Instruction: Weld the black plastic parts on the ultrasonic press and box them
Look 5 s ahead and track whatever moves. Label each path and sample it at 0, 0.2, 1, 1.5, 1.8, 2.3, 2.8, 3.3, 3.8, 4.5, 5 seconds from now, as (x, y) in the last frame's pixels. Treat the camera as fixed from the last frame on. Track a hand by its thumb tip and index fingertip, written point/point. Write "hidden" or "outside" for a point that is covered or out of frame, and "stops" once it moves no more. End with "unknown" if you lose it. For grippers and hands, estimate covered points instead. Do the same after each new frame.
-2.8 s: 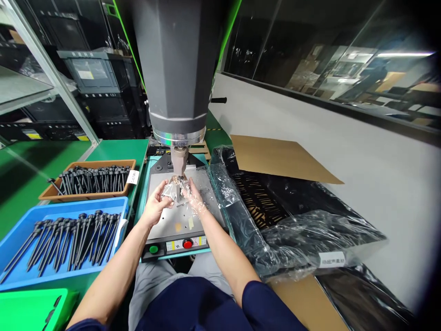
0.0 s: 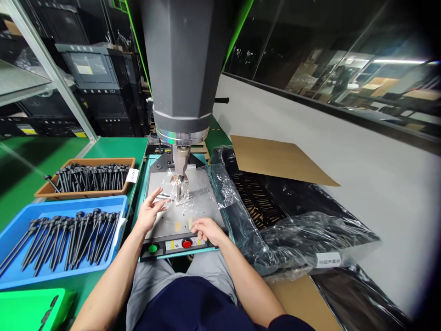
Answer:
left hand: (165, 201)/(160, 188) (159, 199)/(155, 190) (186, 193)/(186, 179) (180, 195)/(184, 180) (175, 194)/(181, 178) (176, 193)/(181, 178) (172, 195)/(174, 179) (152, 250)/(144, 230) (151, 249)/(144, 230) (166, 209)/(161, 203) (170, 194)/(167, 189)
right hand: (194, 227)/(193, 225) (195, 228)/(193, 221) (189, 238)/(186, 238) (183, 179)/(178, 174) (181, 183)/(179, 173) (180, 187)/(180, 171) (188, 188)/(189, 170) (219, 237)/(223, 224) (218, 238)/(224, 224) (218, 234)/(221, 225) (208, 206)/(205, 205)

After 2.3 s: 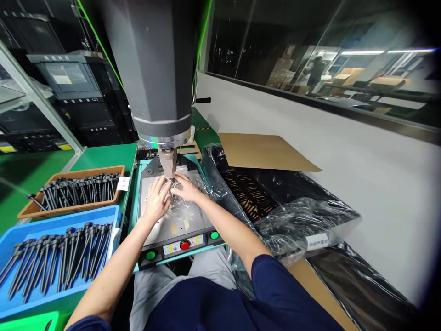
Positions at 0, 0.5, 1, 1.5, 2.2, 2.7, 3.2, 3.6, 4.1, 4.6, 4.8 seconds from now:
black plastic rod with round head: (172, 185) (171, 191) (171, 191) (171, 191) (171, 191) (171, 191) (171, 191) (171, 191) (172, 189) (184, 214) (191, 229)
clear plastic film: (182, 203) (181, 201) (190, 194) (190, 194) (190, 194) (187, 197) (188, 193) (190, 194) (187, 198) (178, 197) (170, 199)
left hand: (168, 197)/(172, 182) (164, 199)/(164, 183) (150, 257)/(140, 239) (149, 256)/(140, 239) (160, 214)/(155, 208) (163, 198)/(160, 194) (156, 196)/(153, 199) (158, 196)/(155, 200) (159, 192)/(156, 197) (151, 187)/(149, 190) (151, 188)/(151, 184)
right hand: (171, 191)/(171, 175) (179, 190)/(178, 172) (216, 235)/(219, 221) (216, 236)/(219, 222) (214, 233)/(217, 222) (202, 205)/(199, 205) (209, 192)/(214, 186) (199, 207)/(198, 204) (174, 185)/(173, 177) unknown

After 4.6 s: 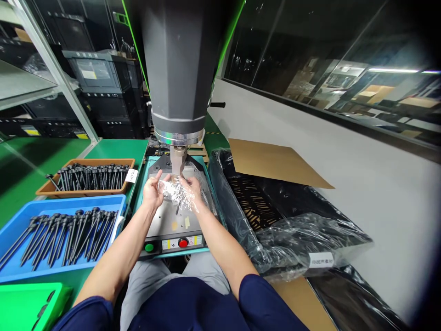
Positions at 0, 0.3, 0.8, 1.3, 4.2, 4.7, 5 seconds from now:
black plastic rod with round head: (186, 211) (191, 226) (184, 236) (174, 225) hidden hidden hidden
small black plastic cap: hidden hidden hidden hidden (38, 313) (74, 284) (185, 251)
left hand: (159, 180)/(156, 183) (158, 181)/(159, 178) (142, 187)/(136, 189) (175, 239)/(173, 240) (38, 330)/outside (74, 288)/(80, 280) (183, 257)/(189, 251)

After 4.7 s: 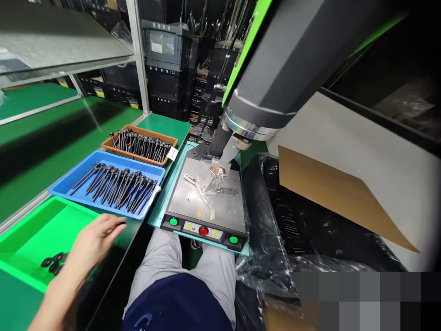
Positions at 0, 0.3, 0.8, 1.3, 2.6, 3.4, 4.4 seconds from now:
black plastic rod with round head: hidden hidden (236, 243) (224, 228) (221, 233) (246, 183) (234, 174)
clear plastic film: (212, 182) (212, 182) (212, 182) (212, 182) (214, 177) (226, 185) (219, 183)
small black plastic cap: (124, 223) (217, 240) (228, 233) (217, 226) (212, 227) (229, 175) (223, 167)
left hand: (125, 226)/(127, 222) (213, 242)/(218, 239) (219, 233)/(219, 228) (212, 228)/(211, 227) (208, 184)/(205, 181) (215, 181)/(214, 170) (211, 178)/(209, 169)

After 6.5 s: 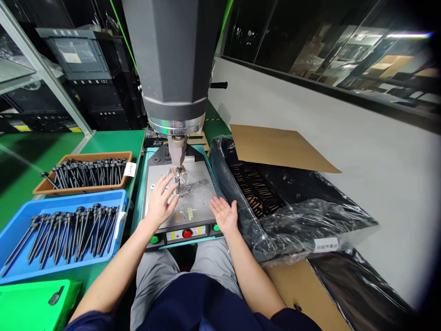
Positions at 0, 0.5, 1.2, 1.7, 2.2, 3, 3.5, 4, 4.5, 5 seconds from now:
left hand: (178, 196)/(179, 186) (186, 185)/(183, 170) (182, 188)/(183, 172) (178, 188)/(181, 173) (178, 188)/(181, 173) (175, 188)/(180, 173) (170, 187)/(171, 180) (163, 212)/(165, 209) (177, 181)/(172, 165) (174, 183)/(169, 167)
right hand: (235, 200)/(220, 197) (220, 203)/(214, 211) (182, 169)/(176, 166) (180, 174)/(177, 166) (179, 172)/(175, 166) (179, 172)/(179, 162) (177, 173)/(178, 163) (175, 174)/(180, 161) (175, 173)/(176, 167) (176, 174)/(177, 171)

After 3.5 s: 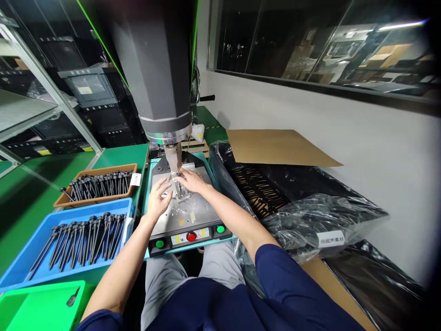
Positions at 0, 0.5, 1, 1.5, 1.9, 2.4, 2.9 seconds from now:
left hand: (171, 191)/(172, 185) (166, 216)/(168, 213) (178, 186)/(173, 172) (175, 189)/(170, 174) (176, 189)/(171, 176) (175, 191)/(165, 179) (175, 191)/(163, 175)
right hand: (177, 179)/(178, 170) (175, 180)/(180, 168) (176, 179)/(176, 173) (177, 180)/(178, 177) (178, 183)/(181, 179) (178, 185)/(181, 177) (186, 182)/(192, 167)

